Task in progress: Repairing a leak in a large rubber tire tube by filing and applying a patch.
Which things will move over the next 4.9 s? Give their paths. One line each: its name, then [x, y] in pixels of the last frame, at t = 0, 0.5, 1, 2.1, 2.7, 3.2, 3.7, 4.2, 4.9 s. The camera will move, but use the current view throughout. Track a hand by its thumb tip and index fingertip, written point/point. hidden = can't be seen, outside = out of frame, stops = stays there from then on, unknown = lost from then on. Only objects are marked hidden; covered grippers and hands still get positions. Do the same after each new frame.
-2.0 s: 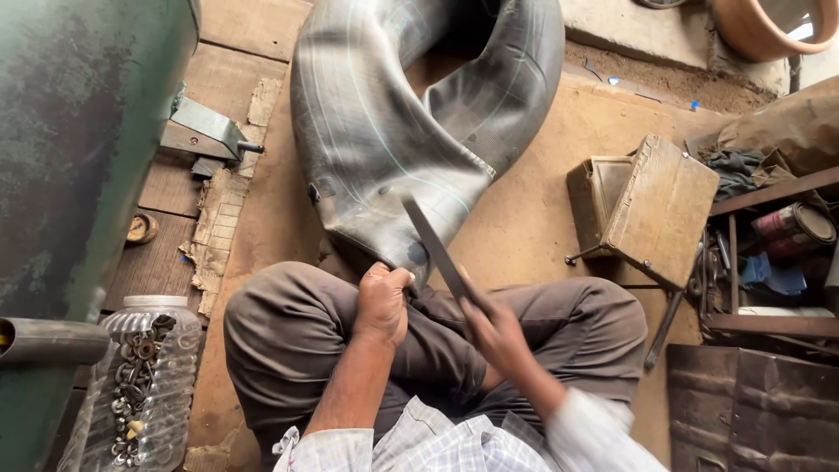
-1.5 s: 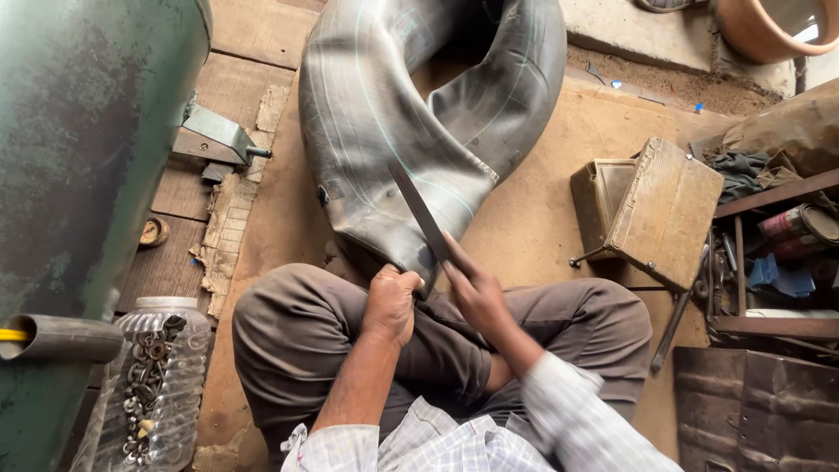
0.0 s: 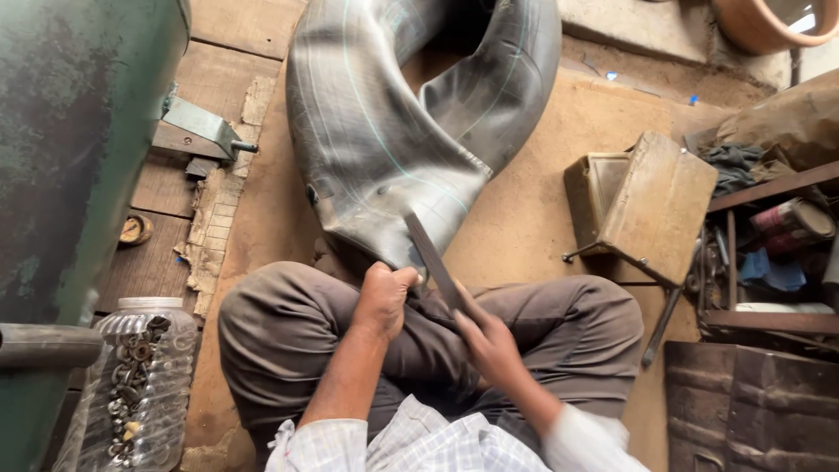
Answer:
large grey rubber inner tube: [383, 128] [398, 113] [399, 128] [399, 106] [406, 112] [407, 113] [405, 103] [404, 108] [391, 115]
flat metal file: [435, 266] [453, 289] [526, 213] [714, 236] hidden hidden hidden hidden hidden
small wooden stool: [659, 208] [659, 208] [659, 208] [659, 208] [674, 199] [691, 210] [686, 208] [680, 216] [680, 216]
yellowish hinged box of small parts: [596, 194] [596, 194] [596, 194] [596, 194] [596, 194] [596, 194] [602, 186] [540, 207] [553, 200]
left hand: [418, 277]/[422, 275] [423, 268]/[424, 265] [417, 269]/[421, 264] [374, 225]/[388, 219] [378, 227]/[388, 222] [387, 228]/[394, 220] [385, 230]/[396, 227] [385, 230]/[397, 225] [377, 237]/[390, 236]
right hand: [456, 317]/[452, 283] [481, 334]/[474, 298] [526, 236]/[524, 218] [680, 265]/[672, 269] [573, 227]/[575, 222] [606, 236]/[611, 237] [574, 205]/[642, 179] [535, 221]/[563, 181] [543, 231]/[542, 219]

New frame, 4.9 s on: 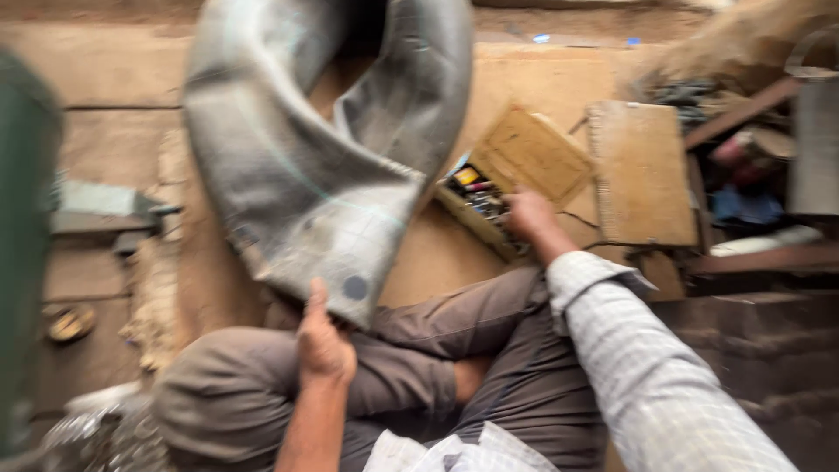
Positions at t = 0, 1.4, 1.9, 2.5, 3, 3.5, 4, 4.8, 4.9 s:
large grey rubber inner tube: [299, 144] [287, 167] [287, 167] [287, 167] [295, 160] [295, 158] stops
crumpled silver and red glue tube: hidden [357, 281] [338, 290] [352, 306] [385, 258] [367, 270] [368, 269] [369, 269] [373, 262]
left hand: [313, 283]/[333, 272] [334, 291]/[347, 287] [319, 288]/[340, 284] [326, 290]/[341, 287] [301, 291]/[328, 267] stops
right hand: [504, 220]/[501, 207] [369, 248]/[386, 271] [348, 287]/[352, 279] [356, 295]/[362, 302] [393, 262]/[394, 264] [369, 278]/[376, 276] [369, 278]/[376, 276] [371, 274]/[379, 274] [371, 271]/[379, 271]

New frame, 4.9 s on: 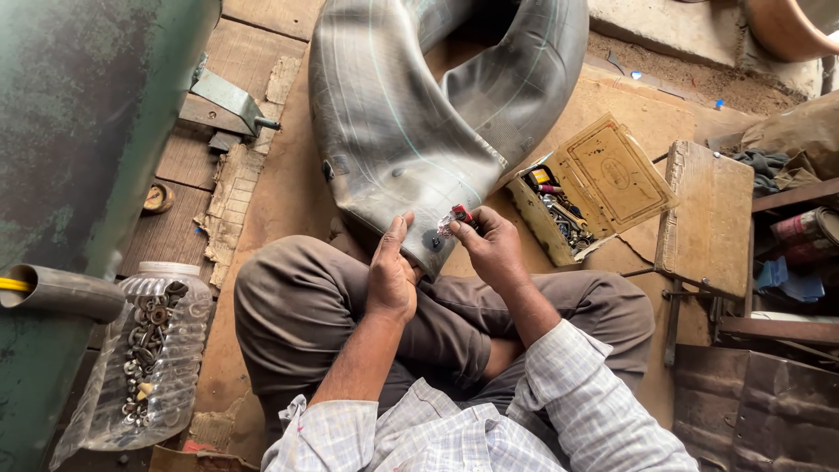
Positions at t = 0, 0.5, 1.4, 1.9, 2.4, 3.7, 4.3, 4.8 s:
crumpled silver and red glue tube: [454, 219] [440, 225] [465, 205] [432, 248] [426, 257] [419, 257] stops
left hand: [391, 223]/[411, 212] [392, 222]/[411, 212] [392, 223]/[409, 212] [460, 257]/[442, 214] [445, 266]/[447, 258] [449, 266]/[444, 266] stops
right hand: [451, 226]/[456, 229] [441, 231]/[448, 233] [472, 208]/[465, 212] [454, 244]/[435, 256] [482, 287]/[471, 281] [574, 233]/[572, 235] [584, 203]/[583, 195] [559, 234]/[535, 215]

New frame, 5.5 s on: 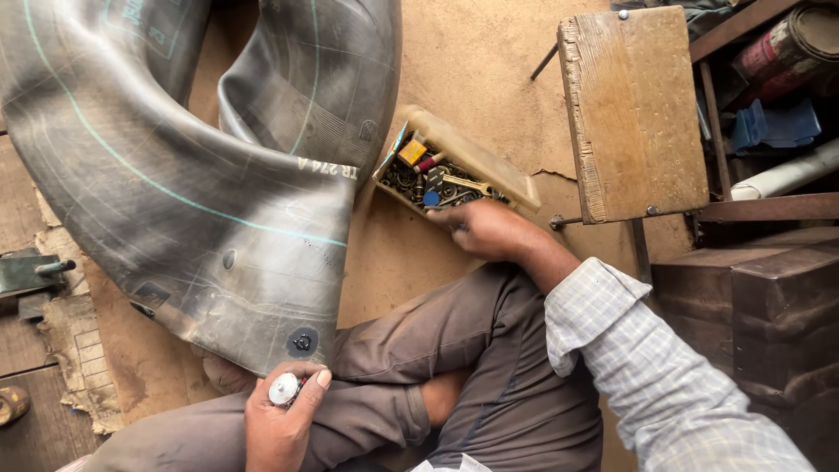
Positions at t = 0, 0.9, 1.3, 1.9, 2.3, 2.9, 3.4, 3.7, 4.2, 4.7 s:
yellowish hinged box of small parts: [454, 173] [469, 155] stops
right hand: [461, 239]/[426, 217] [493, 180]/[490, 175] [482, 219]/[475, 215] [491, 201]/[469, 173] [491, 232]/[469, 227] [476, 186]/[470, 170] [458, 190]/[448, 173] [465, 196]/[441, 160] [473, 193]/[459, 182] [487, 219]/[462, 203]

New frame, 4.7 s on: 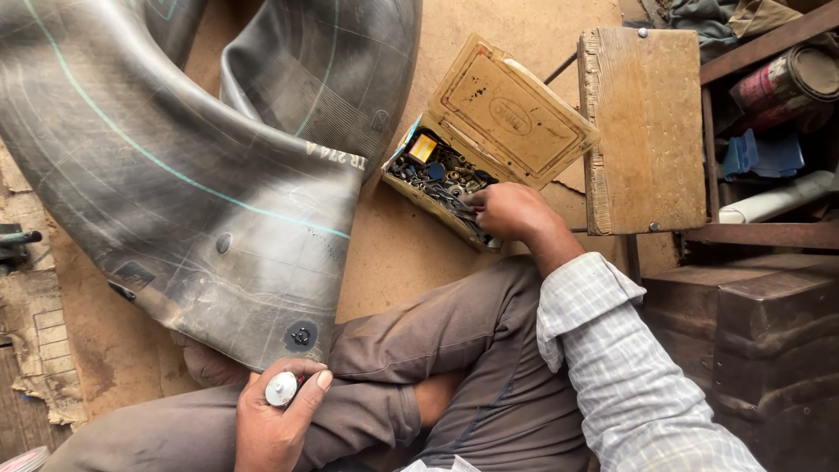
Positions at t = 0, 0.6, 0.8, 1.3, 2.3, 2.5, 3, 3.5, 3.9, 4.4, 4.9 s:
yellowish hinged box of small parts: [477, 153] [477, 153] [477, 153] [477, 153] [483, 146] [482, 147] [482, 144] [481, 143] [481, 143] [479, 147] [478, 179]
crumpled silver and red glue tube: [281, 389] [299, 423] [397, 338] [437, 264] [429, 264] [429, 265] [429, 261] [430, 262] [432, 264] [438, 262] [392, 276]
small dark glue tube cap: hidden hidden hidden hidden hidden hidden hidden hidden hidden [441, 177] [469, 171]
left hand: [326, 376]/[323, 375] [340, 404]/[330, 395] [420, 327]/[410, 312] [438, 265]/[430, 262] [443, 262]/[432, 262] [444, 263]/[431, 263] [444, 262]/[433, 259] [445, 261]/[433, 259] [447, 263]/[433, 263] [450, 261]/[434, 264] [419, 276]/[400, 270]
right hand: [487, 221]/[462, 203] [489, 177]/[485, 172] [473, 157]/[469, 151] [464, 171]/[453, 160] [442, 185]/[410, 166] [449, 193]/[428, 186] [459, 187]/[442, 188] [453, 174]/[442, 170] [453, 195]/[451, 185] [448, 180]/[451, 172] [490, 168]/[479, 155]

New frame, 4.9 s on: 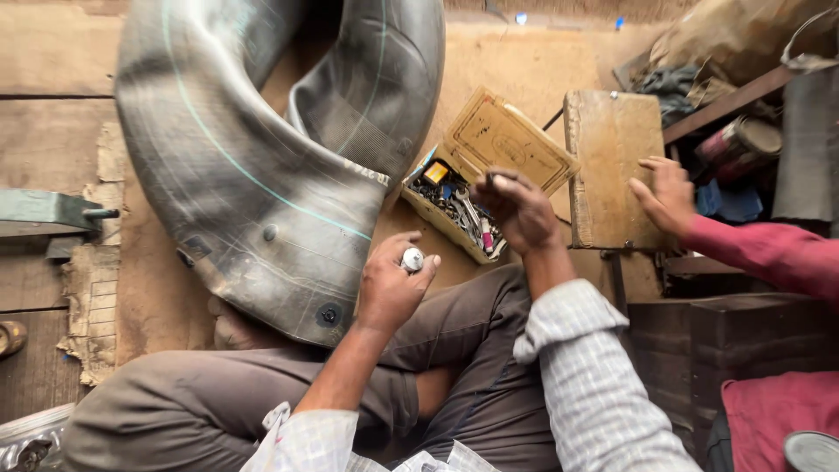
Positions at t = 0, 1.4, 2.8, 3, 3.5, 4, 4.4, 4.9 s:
large grey rubber inner tube: [256, 147] [256, 147] [256, 147] [256, 147] [256, 147] [276, 153] stops
crumpled silver and red glue tube: [412, 260] [423, 297] [429, 304] [430, 306] [466, 210] stops
small dark glue tube cap: [482, 185] [420, 324] hidden hidden hidden hidden hidden hidden
left hand: [435, 258]/[420, 253] [420, 319]/[412, 314] [415, 316]/[413, 315] [419, 317]/[416, 314] [311, 339]/[269, 315] [308, 309]/[330, 299] [302, 308]/[328, 304] [302, 306]/[329, 307]
right hand: [499, 183]/[491, 172] [424, 330]/[424, 314] [425, 324]/[444, 328] [438, 311]/[451, 324] [463, 274]/[458, 268] [363, 354]/[360, 313] [342, 364]/[339, 320] [343, 357]/[336, 316]

